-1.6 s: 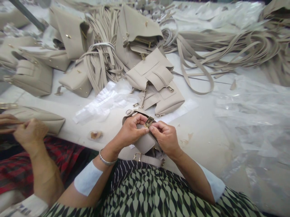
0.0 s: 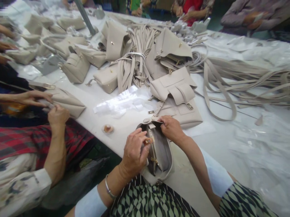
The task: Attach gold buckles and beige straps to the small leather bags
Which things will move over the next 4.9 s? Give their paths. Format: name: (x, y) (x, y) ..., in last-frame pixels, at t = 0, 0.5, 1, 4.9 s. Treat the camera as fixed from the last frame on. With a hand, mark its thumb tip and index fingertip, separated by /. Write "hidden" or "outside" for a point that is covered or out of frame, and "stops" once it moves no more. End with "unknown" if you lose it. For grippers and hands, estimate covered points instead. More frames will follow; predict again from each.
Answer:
small beige leather bag: (158, 151) (159, 149) (165, 163) (162, 149)
left hand: (146, 144)/(149, 140) (140, 127)/(143, 125) (186, 144)/(186, 141) unknown
right hand: (164, 124)/(158, 123) (189, 156)/(183, 159) (186, 188)/(185, 184) outside/(289, 167)

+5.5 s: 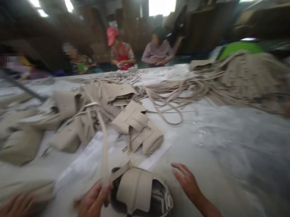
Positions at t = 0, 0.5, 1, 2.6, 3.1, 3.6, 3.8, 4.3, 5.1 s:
small beige leather bag: (138, 190) (138, 190) (138, 190) (138, 190) (138, 190) (138, 190) (138, 190) (141, 197) (141, 197)
long beige strap: hidden (96, 183) (97, 198) (113, 189) (136, 158) (136, 165) (128, 165) (123, 165) (135, 172)
right hand: (173, 171)/(168, 167) outside/(108, 213) outside (145, 150)/(139, 155) (217, 149)/(208, 149) (180, 159)/(176, 158) (159, 165)/(154, 160) outside/(165, 194) (166, 215)/(163, 200)

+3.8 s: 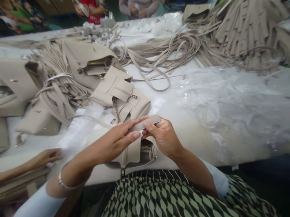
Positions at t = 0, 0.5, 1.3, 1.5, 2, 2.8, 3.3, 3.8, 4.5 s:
small beige leather bag: (133, 152) (134, 153) (134, 153) (133, 152) (132, 151) (132, 148) (131, 146) (130, 150) (131, 152)
long beige strap: (111, 127) (107, 129) (123, 134) (124, 133) (125, 131) (128, 128) (125, 127) stops
left hand: (139, 131)/(142, 123) (140, 155)/(132, 164) (148, 152)/(142, 159) (148, 152)/(141, 157) (150, 151)/(143, 159) (150, 151)/(143, 158) (148, 152)/(141, 158) (147, 152)/(142, 156) (153, 155)/(145, 158)
right hand: (145, 122)/(141, 120) (157, 163)/(154, 147) (154, 160)/(152, 151) (154, 159)/(152, 151) (150, 160)/(149, 153) (151, 155)/(150, 152) (150, 157)/(150, 154) (151, 158)/(150, 154) (158, 163)/(155, 157)

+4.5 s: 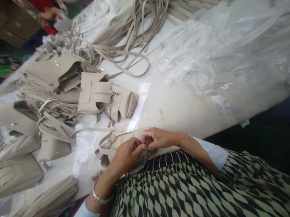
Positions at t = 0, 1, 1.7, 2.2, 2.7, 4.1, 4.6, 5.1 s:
small beige leather bag: (127, 148) (125, 148) (130, 151) (125, 153) (123, 151) (122, 146) stops
long beige strap: (105, 130) (104, 131) (111, 146) (105, 149) (105, 149) (131, 150) (131, 151) (134, 150)
left hand: (144, 144)/(139, 149) (141, 141)/(137, 147) (139, 142)/(137, 147) (140, 143)/(133, 150) (137, 144)/(131, 150) (134, 151)/(129, 156) (137, 153)/(131, 156) (138, 152)/(131, 153)
right hand: (150, 150)/(145, 146) (155, 149)/(148, 140) (167, 145)/(163, 147) (145, 155)/(150, 154) (148, 151)/(151, 150) (141, 151)/(139, 149) (139, 151)/(139, 151) (140, 150)/(141, 151)

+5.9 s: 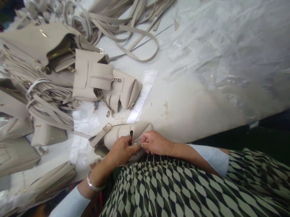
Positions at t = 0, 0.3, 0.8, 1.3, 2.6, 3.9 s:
small beige leather bag: (125, 138) (125, 136) (124, 135) (124, 135) (123, 134) (116, 147)
long beige strap: (136, 146) (137, 145) (136, 144) (135, 143) (137, 144) (119, 154)
left hand: (139, 146)/(135, 149) (140, 146)/(137, 148) (139, 145)/(136, 149) (134, 145)/(131, 149) (138, 145)/(138, 148) (113, 159)/(115, 157)
right hand: (143, 145)/(143, 146) (144, 144)/(144, 144) (143, 144)/(143, 143) (140, 145)/(142, 144) (141, 145)/(141, 144) (142, 136)/(142, 132)

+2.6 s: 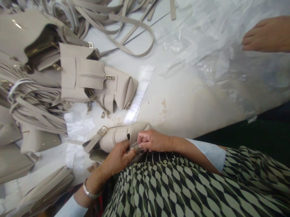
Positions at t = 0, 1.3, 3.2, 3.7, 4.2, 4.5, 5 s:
small beige leather bag: (120, 139) (114, 152) (142, 141) stops
long beige strap: (135, 147) (116, 159) hidden (84, 168) (86, 189) outside outside
left hand: (137, 148)/(137, 151) (111, 165)/(113, 162) (81, 186)/(75, 181) (92, 168)/(93, 165) (80, 182)/(83, 181) (69, 186)/(92, 178) (64, 192)/(83, 174)
right hand: (140, 148)/(140, 146) (140, 139)/(140, 134) unknown

